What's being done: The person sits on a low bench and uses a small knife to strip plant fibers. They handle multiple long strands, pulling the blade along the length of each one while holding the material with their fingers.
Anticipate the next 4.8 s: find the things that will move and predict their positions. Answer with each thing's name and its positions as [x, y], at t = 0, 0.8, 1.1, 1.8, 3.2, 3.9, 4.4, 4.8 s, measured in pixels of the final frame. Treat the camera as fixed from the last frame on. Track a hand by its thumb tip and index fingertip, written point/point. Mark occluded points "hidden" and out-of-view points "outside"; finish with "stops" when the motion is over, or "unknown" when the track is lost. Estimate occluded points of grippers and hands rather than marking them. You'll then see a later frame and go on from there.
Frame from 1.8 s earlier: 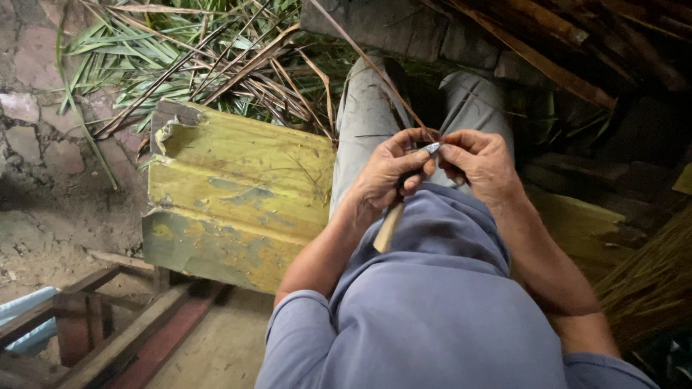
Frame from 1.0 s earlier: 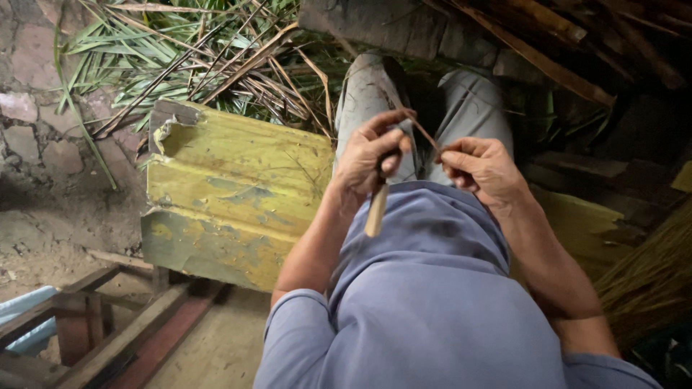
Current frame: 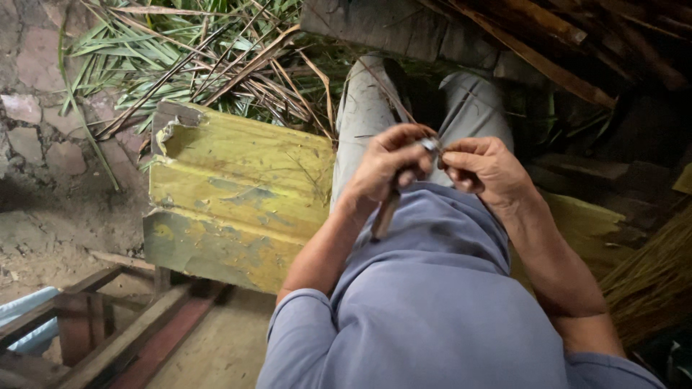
small knife with wooden handle: [396, 191] [371, 171] [375, 169] [356, 157] [363, 166] [361, 167] [396, 183] [342, 144]
thin palm leaf rib: [387, 95] [380, 101] [383, 106] [380, 113] [391, 123] [402, 90] [392, 93] [381, 108]
left hand: [423, 149]/[427, 130] [385, 121]/[386, 106] [383, 118]/[383, 106] [353, 102]/[349, 91] [373, 112]/[367, 97] [368, 117]/[362, 96] [418, 133]/[418, 118] [341, 86]/[339, 74]
right hand: [446, 158]/[444, 158] [449, 175]/[448, 176] [456, 181]/[454, 179] [456, 180]/[452, 175] [449, 172]/[444, 168] [461, 153]/[459, 148] [448, 151]/[446, 150] [462, 173]/[458, 171]

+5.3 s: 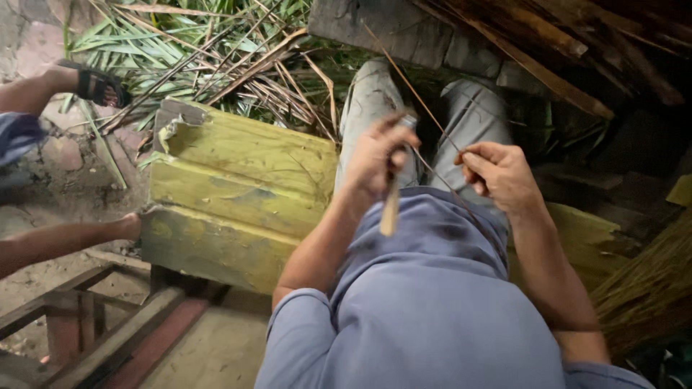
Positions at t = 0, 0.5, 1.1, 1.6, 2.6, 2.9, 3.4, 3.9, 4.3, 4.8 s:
small knife with wooden handle: [394, 182] [382, 171] [334, 155] [389, 156] [373, 169] [367, 163] [395, 192] [364, 172] [336, 154] [272, 142]
thin palm leaf rib: [411, 89] [410, 119] [419, 151] hidden hidden [372, 111] [369, 93] [377, 113] [380, 124] [376, 139]
left hand: [409, 132]/[402, 113] [395, 116]/[394, 101] [348, 111]/[354, 89] [416, 151]/[425, 141] [382, 116]/[382, 92] [366, 108]/[367, 99] [417, 148]/[421, 130] [373, 122]/[374, 104] [330, 101]/[327, 86] [257, 93]/[259, 82]
right hand: [465, 156]/[458, 156] [464, 172]/[459, 171] [474, 181]/[469, 177] [462, 149]/[459, 137] [447, 98]/[444, 100] [434, 148]/[430, 144] [438, 151]/[433, 148] [450, 170]/[447, 166] [472, 187]/[467, 182] [502, 196]/[496, 197]

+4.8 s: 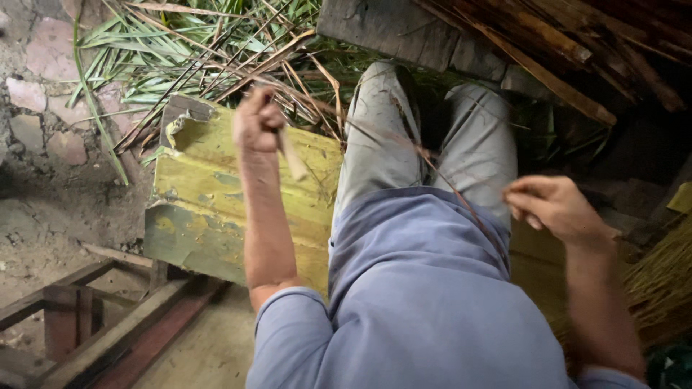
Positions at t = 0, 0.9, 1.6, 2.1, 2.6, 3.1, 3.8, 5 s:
small knife with wooden handle: [281, 138] [403, 195] [308, 144] [397, 193] [380, 172] [348, 148] [344, 154] [375, 168]
thin palm leaf rib: [384, 138] [377, 102] [397, 141] [399, 96] [395, 117] [417, 138] [380, 90] [375, 99]
left hand: [268, 90]/[270, 80] [424, 149]/[423, 135] [301, 96]/[301, 90] [421, 152]/[415, 132] [391, 122]/[386, 108] [337, 100]/[340, 89] [362, 121]/[363, 107] [389, 122]/[389, 111]
right hand: [507, 198]/[501, 198] [451, 159]/[442, 160] [513, 197]/[505, 192] [463, 153]/[462, 151] [471, 175]/[466, 172] [533, 213]/[525, 214] [467, 163]/[463, 154] [455, 169]/[449, 162]

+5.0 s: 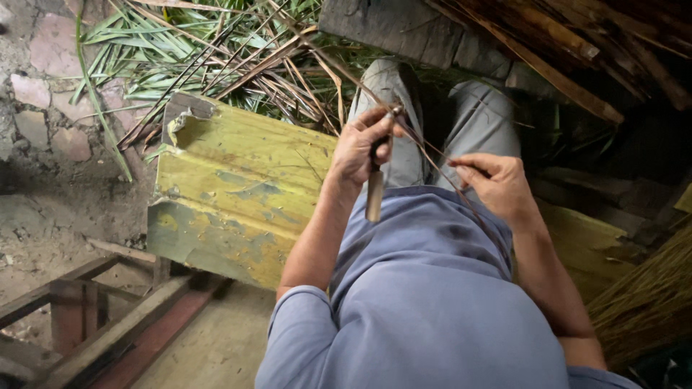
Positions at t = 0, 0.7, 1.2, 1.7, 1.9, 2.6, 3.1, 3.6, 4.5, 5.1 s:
small knife with wooden handle: [376, 168] [376, 164] [352, 148] [220, 120] [258, 134] [385, 180] [354, 152] [267, 123] [345, 157] [278, 131]
thin palm leaf rib: [376, 97] [382, 105] [395, 120] [403, 132] [410, 101] [383, 97] [392, 123] [388, 136] [385, 129] [393, 149]
left hand: [390, 120]/[391, 109] [386, 114]/[386, 107] [352, 91]/[348, 79] [228, 83]/[197, 69] [326, 119]/[321, 108] [398, 122]/[401, 109] [354, 94]/[350, 84] [242, 72]/[243, 61] [343, 103]/[344, 94] [265, 83]/[265, 77]
right hand: [456, 169]/[451, 162] [469, 183]/[462, 179] [477, 186]/[471, 185] [494, 179]/[489, 175] [470, 159]/[468, 152] [451, 157]/[448, 153] [474, 181]/[465, 175] [529, 199]/[523, 192] [472, 183]/[469, 176] [525, 223]/[520, 216]

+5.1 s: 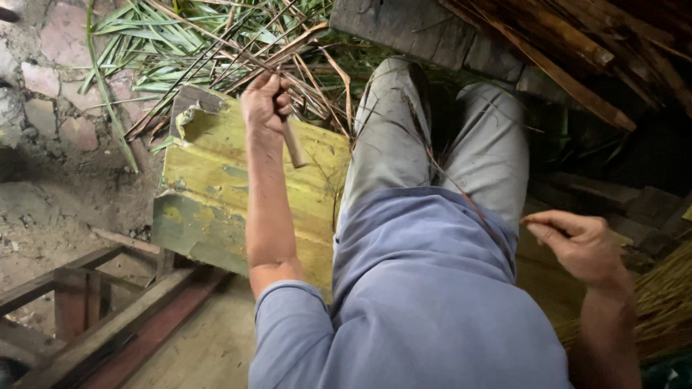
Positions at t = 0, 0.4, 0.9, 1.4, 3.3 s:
small knife with wooden handle: [287, 125] [219, 144] [393, 195] [400, 178] [245, 176]
thin palm leaf rib: [402, 148] [454, 122] [428, 126] [429, 134] hidden
left hand: [276, 77]/[276, 71] [233, 87]/[241, 98] [422, 153]/[429, 132] [418, 128]/[423, 119] [233, 120]/[211, 95]
right hand: [533, 227]/[528, 219] [548, 210]/[541, 208] [492, 190]/[487, 186] [501, 193]/[497, 184] outside

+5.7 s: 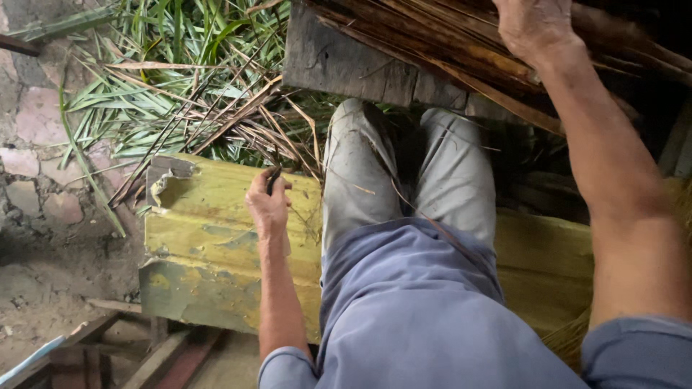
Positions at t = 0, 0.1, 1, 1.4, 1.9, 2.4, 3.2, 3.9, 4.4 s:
small knife with wooden handle: [271, 189] [277, 189] [348, 182] [298, 175] [385, 207] [385, 210] [372, 204] [347, 192] [330, 187]
long brown dried palm leaf: hidden hidden [334, 129] [311, 138] [325, 102] [331, 103] [317, 115] [329, 132] [347, 147]
left hand: [281, 177]/[277, 168] [285, 175]/[280, 163] [342, 134]/[340, 129] [278, 131]/[279, 130] [391, 164]/[394, 154] [391, 164]/[396, 153] [388, 164]/[381, 156] [356, 150]/[346, 147] [322, 142]/[313, 142]

